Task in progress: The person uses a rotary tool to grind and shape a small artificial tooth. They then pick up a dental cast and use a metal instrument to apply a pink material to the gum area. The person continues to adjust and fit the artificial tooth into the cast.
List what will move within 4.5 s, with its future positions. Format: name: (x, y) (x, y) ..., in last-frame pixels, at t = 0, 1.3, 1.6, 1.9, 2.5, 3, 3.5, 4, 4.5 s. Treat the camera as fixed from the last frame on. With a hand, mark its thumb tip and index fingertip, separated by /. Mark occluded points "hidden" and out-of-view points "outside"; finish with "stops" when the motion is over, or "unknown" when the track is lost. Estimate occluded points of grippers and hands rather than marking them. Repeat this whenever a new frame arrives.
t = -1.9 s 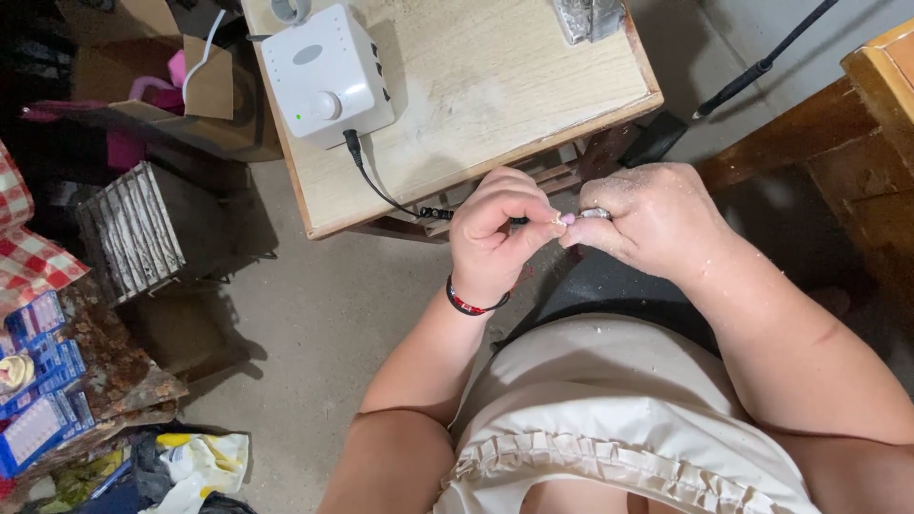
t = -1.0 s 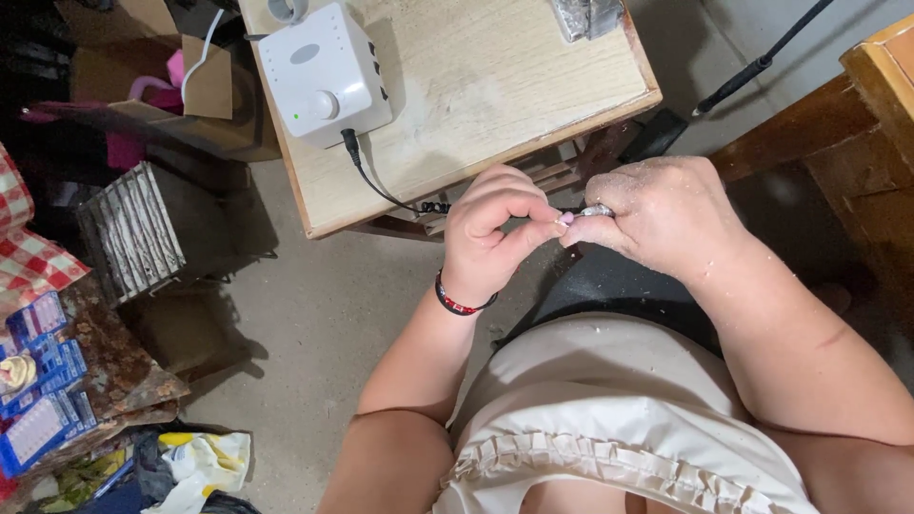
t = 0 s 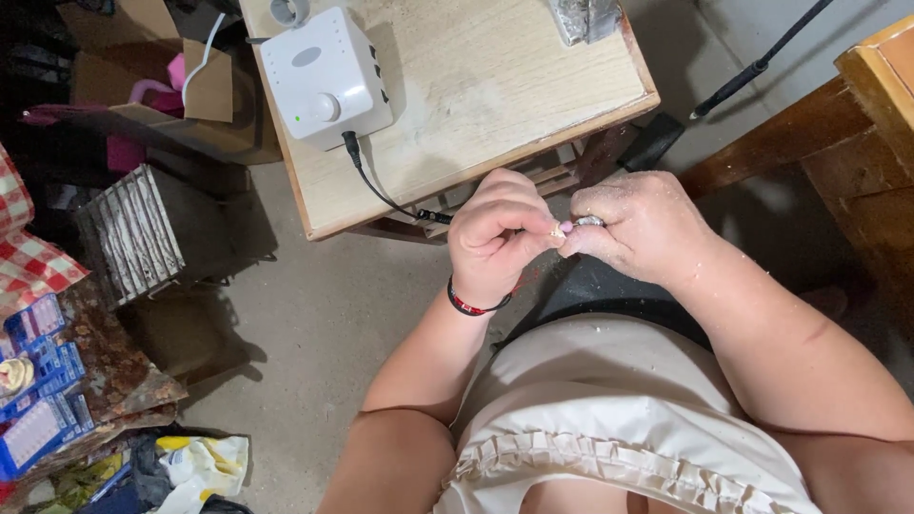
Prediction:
rotary tool handpiece with pink bit: (588, 221) (627, 192) (623, 186) (614, 196) (609, 200) (626, 217) (623, 246) (605, 258) (595, 231)
small artificial tooth: (558, 233) (563, 216) (566, 218) (570, 217) (566, 206) (568, 213) (560, 206) (554, 202) (563, 247)
left hand: (566, 237)/(555, 230) (566, 218)/(555, 214) (565, 214)/(563, 214) (567, 215)/(566, 215) (564, 208)/(566, 205) (566, 210)/(561, 205) (570, 207)/(548, 207) (560, 208)/(552, 221) (560, 241)/(540, 247)
right hand: (557, 236)/(580, 228) (582, 196)/(587, 214) (569, 217)/(574, 218) (575, 208)/(575, 212) (575, 206)/(575, 207) (570, 210)/(568, 208) (582, 214)/(564, 198) (577, 229)/(558, 213) (563, 266)/(576, 235)

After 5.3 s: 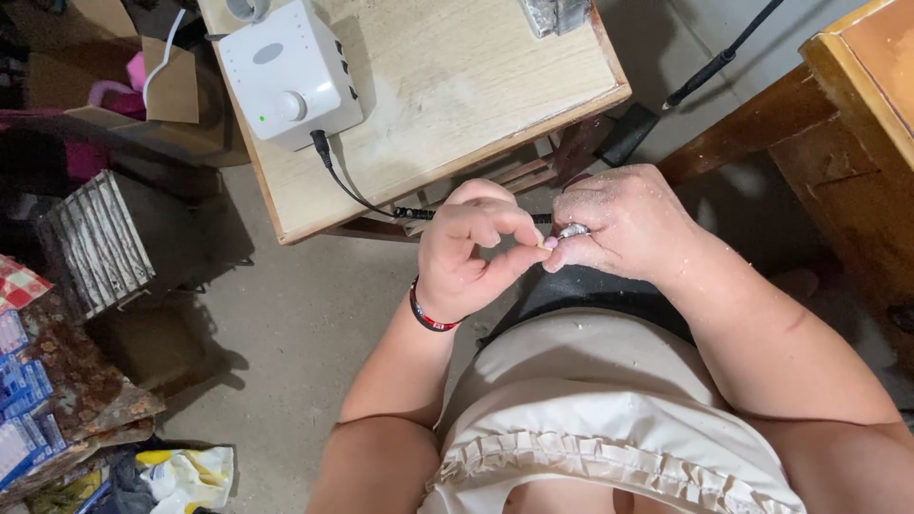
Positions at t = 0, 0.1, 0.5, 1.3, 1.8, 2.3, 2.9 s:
rotary tool handpiece with pink bit: (573, 231) (575, 229) (579, 224) (577, 227) (602, 201) (588, 199) (585, 182)
small artificial tooth: (544, 247) (547, 245) (551, 241) (552, 244) (546, 217) (549, 209) hidden
left hand: (544, 245)/(500, 246) (547, 243)/(501, 243) (549, 237)/(507, 240) (553, 239)/(504, 249) (549, 219)/(531, 231) (547, 210)/(548, 204) (496, 163)/(496, 164)
right hand: (543, 264)/(567, 233) (544, 263)/(570, 231) (550, 257)/(580, 225) (554, 258)/(566, 231) (549, 221)/(555, 214) (555, 206)/(556, 205) (555, 200)/(550, 195)

